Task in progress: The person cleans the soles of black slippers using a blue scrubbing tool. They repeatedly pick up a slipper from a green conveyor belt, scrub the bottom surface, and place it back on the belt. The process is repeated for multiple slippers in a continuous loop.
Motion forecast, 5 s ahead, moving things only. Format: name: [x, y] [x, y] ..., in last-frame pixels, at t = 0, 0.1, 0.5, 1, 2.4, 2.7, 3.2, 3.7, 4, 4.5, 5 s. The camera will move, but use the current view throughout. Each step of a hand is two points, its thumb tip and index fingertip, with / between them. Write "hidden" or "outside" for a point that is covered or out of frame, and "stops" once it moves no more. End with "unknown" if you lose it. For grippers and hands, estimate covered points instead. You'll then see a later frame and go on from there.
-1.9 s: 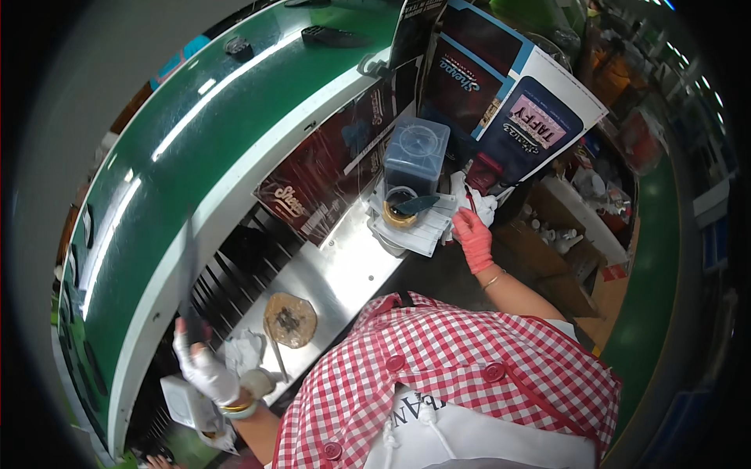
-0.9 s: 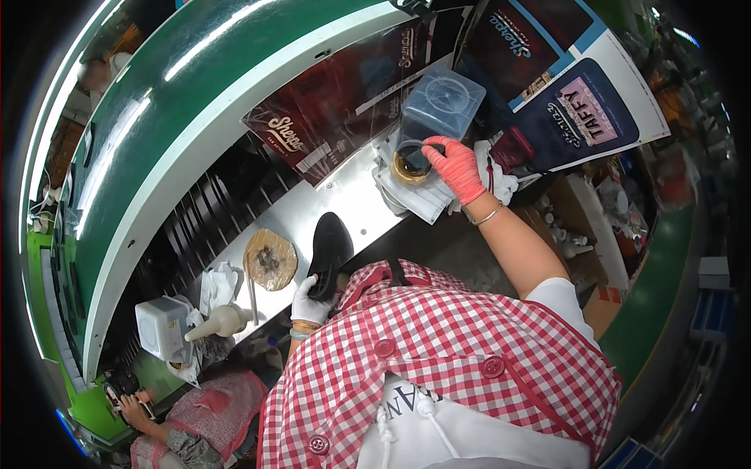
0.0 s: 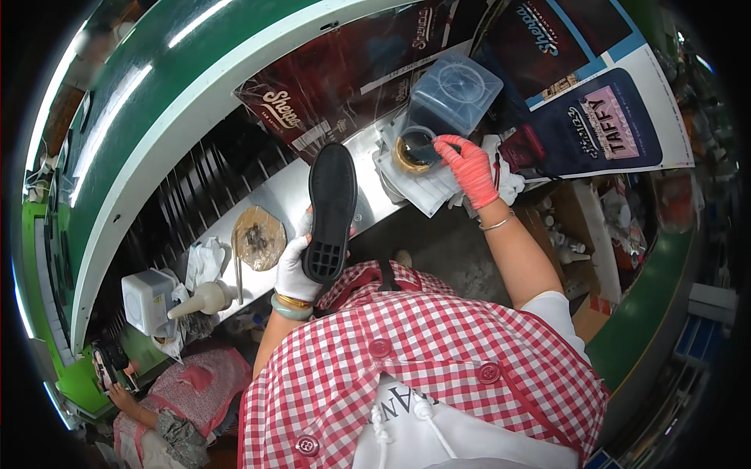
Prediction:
blue scrubbing brush: [427, 150] [427, 149] [410, 162] [282, 252] [290, 323] [302, 328] [297, 330] [296, 301] [297, 291] [345, 268] [421, 156]
black slipper sole: [331, 211] [325, 218] [314, 227] [293, 221] [287, 217] [318, 219] [346, 245] [350, 260] [367, 260] [353, 259] [320, 238]
left hand: [307, 235]/[318, 202] [304, 241]/[316, 210] [276, 245]/[307, 222] [243, 260]/[286, 217] [244, 253]/[276, 207] [261, 242]/[311, 205] [281, 225]/[348, 212] [307, 215]/[367, 226] [314, 207]/[368, 232] [312, 214]/[358, 243] [281, 250]/[315, 237]
right hand: [438, 146]/[437, 142] [438, 144]/[436, 140] [443, 138]/[435, 142] [343, 188]/[331, 184] [330, 246]/[323, 246] [347, 251]/[338, 249] [331, 248]/[334, 251] [331, 252]/[333, 251] [341, 250]/[338, 251] [390, 235]/[384, 237] [443, 143]/[441, 138]

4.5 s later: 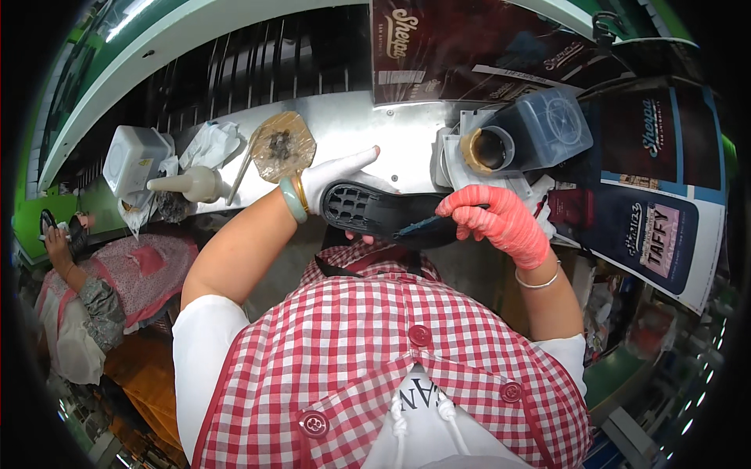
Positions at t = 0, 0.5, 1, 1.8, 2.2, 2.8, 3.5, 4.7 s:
blue scrubbing brush: [427, 223] [507, 157] [499, 162] [403, 192] [415, 156] [409, 165] [382, 220] [371, 220]
black slipper sole: [391, 216] [353, 178] [356, 183] [361, 147] [363, 145] [358, 147] [351, 150] [378, 219]
left hand: [376, 150]/[400, 202] [310, 171]/[350, 174] [326, 187]/[363, 188] [319, 188]/[383, 163] [335, 200]/[384, 164] [321, 202]/[379, 167] [300, 180]/[353, 157] [369, 183]/[405, 216]
right hand: [459, 212]/[446, 211] [524, 158]/[521, 152] [524, 158]/[516, 155] [439, 182]/[423, 169] [452, 151]/[440, 137] [450, 148]/[431, 142] [411, 205]/[396, 198] [384, 196]/[375, 198]

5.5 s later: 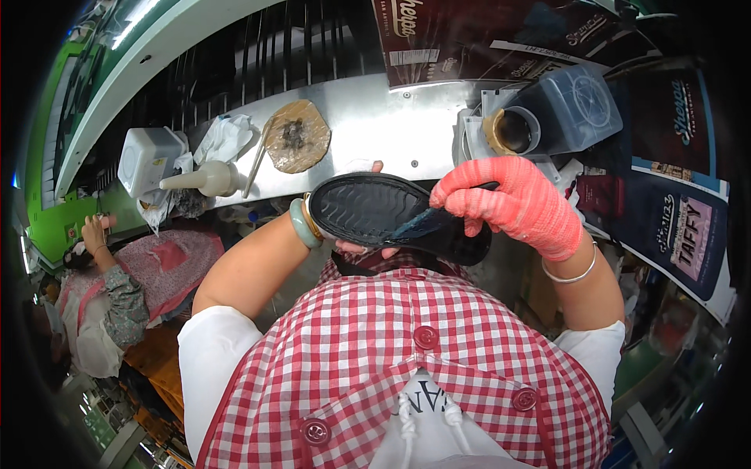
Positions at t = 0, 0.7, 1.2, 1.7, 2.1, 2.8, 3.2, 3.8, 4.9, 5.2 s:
blue scrubbing brush: [425, 220] [388, 201] [614, 152] [578, 164] [495, 152] [500, 146] [539, 148] [525, 138] stops
black slipper sole: [397, 217] [395, 196] [384, 135] outside outside outside outside outside outside hidden
black slipper sole: [80, 84] [80, 84] [80, 84] [80, 84] [99, 61] [83, 60] [326, 134] [381, 179] [381, 148] [400, 159]
left hand: [374, 159]/[415, 213] [381, 147]/[431, 193] [264, 144]/[377, 97] outside [107, 69]/[89, 84] [90, 85]/[94, 78] [310, 190]/[302, 152] [360, 204]/[377, 181] [368, 155]/[387, 150] [381, 169]/[400, 153]
right hand: [457, 200]/[443, 201] [439, 242]/[429, 216] [658, 216]/[644, 175] [605, 209]/[603, 185] [528, 191]/[530, 173] [544, 164]/[533, 155] [573, 158]/[565, 150] [538, 141]/[538, 136] stops

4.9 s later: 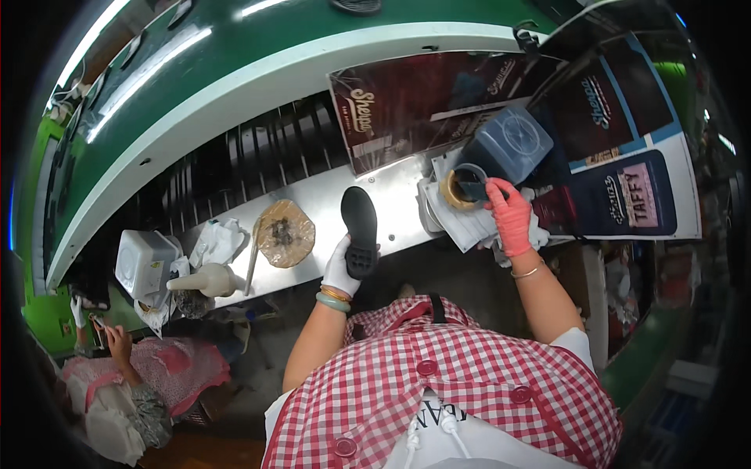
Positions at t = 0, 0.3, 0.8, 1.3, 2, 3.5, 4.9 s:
blue scrubbing brush: [473, 189] [476, 192] [478, 191] [447, 225] [427, 244] [429, 281] [479, 190]
black slipper sole: [359, 231] [381, 236] [384, 238] [390, 228] [396, 220] [418, 282] [378, 244]
left hand: [350, 240]/[365, 232] [365, 249]/[377, 232] [355, 247]/[374, 233] [340, 241]/[377, 226] [339, 237]/[382, 214] [387, 224]/[435, 249] [333, 251]/[367, 245]
right hand: [491, 186]/[489, 181] [489, 187]/[488, 185] [492, 185]/[489, 183] [481, 204]/[467, 204] [453, 225]/[438, 225] [434, 255]/[426, 262] [494, 189]/[492, 184]

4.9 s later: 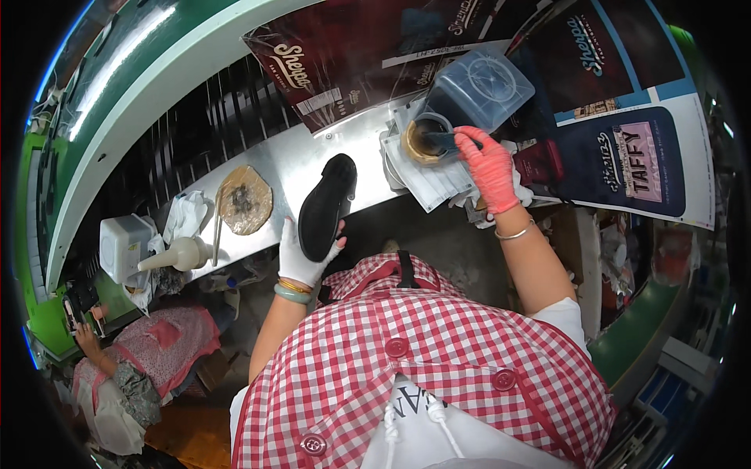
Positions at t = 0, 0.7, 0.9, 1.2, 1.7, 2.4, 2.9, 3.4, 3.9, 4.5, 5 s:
blue scrubbing brush: [441, 141] [415, 167] [360, 197] [347, 206] [360, 164] [350, 206] [354, 255] [338, 263] [334, 261] [365, 252] [395, 244]
black slipper sole: [326, 208] [329, 194] [321, 180] [320, 180] [324, 191] [322, 188] [329, 188] [351, 216] [348, 249] [358, 252] [353, 255]
left hand: [285, 217]/[322, 207] [295, 218]/[332, 205] [283, 219]/[328, 193] [283, 230]/[329, 197] [293, 262]/[343, 212] [285, 249]/[337, 206] [274, 231]/[329, 202] [291, 223]/[340, 211] [308, 223]/[349, 226] [312, 221]/[343, 229] [308, 224]/[341, 238]
right hand: [459, 140]/[458, 134] [446, 147]/[433, 150] [396, 169]/[377, 169] [381, 186]/[365, 180] [401, 141]/[382, 135] [386, 175]/[369, 174] [380, 224]/[365, 228] [347, 232]/[342, 238] [334, 229]/[336, 239] [369, 226]/[365, 230] [404, 219]/[399, 220]

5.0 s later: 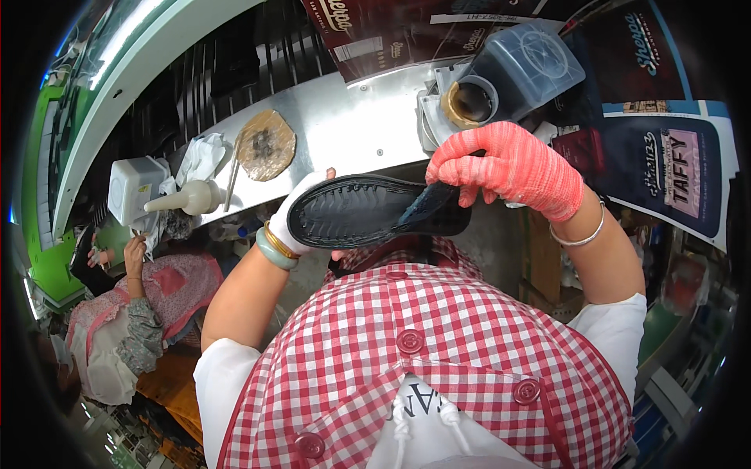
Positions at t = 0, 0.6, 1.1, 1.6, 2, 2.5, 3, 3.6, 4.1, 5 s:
blue scrubbing brush: [429, 200] [476, 130] [477, 84] [481, 78] [449, 99] [313, 135] [391, 5] [444, 87] [443, 105] [488, 109]
black slipper sole: [375, 211] [367, 173] [281, 233] [276, 271] [265, 124] [260, 109] hidden outside stops
black slipper sole: [62, 122] [62, 122] [62, 122] [62, 122] [62, 122] [62, 122] [62, 122] [62, 122] [70, 100] [257, 136]
left hand: [332, 171]/[366, 190] [315, 185]/[358, 163] [279, 189]/[222, 148] [247, 238]/[178, 199] [229, 228]/[294, 135] [205, 165]/[276, 115] [115, 17]/outside [88, 110]/[81, 121] [82, 116]/[72, 132] [264, 177]/[242, 144]
right hand: [445, 173]/[436, 175] [542, 100]/[512, 99] [548, 76]/[514, 67] [554, 72]/[522, 61] [553, 76]/[515, 58] [383, 182]/[378, 136] [466, 72]/[471, 22] [487, 96]/[482, 92] [485, 113]/[481, 111] [504, 105]/[505, 104]

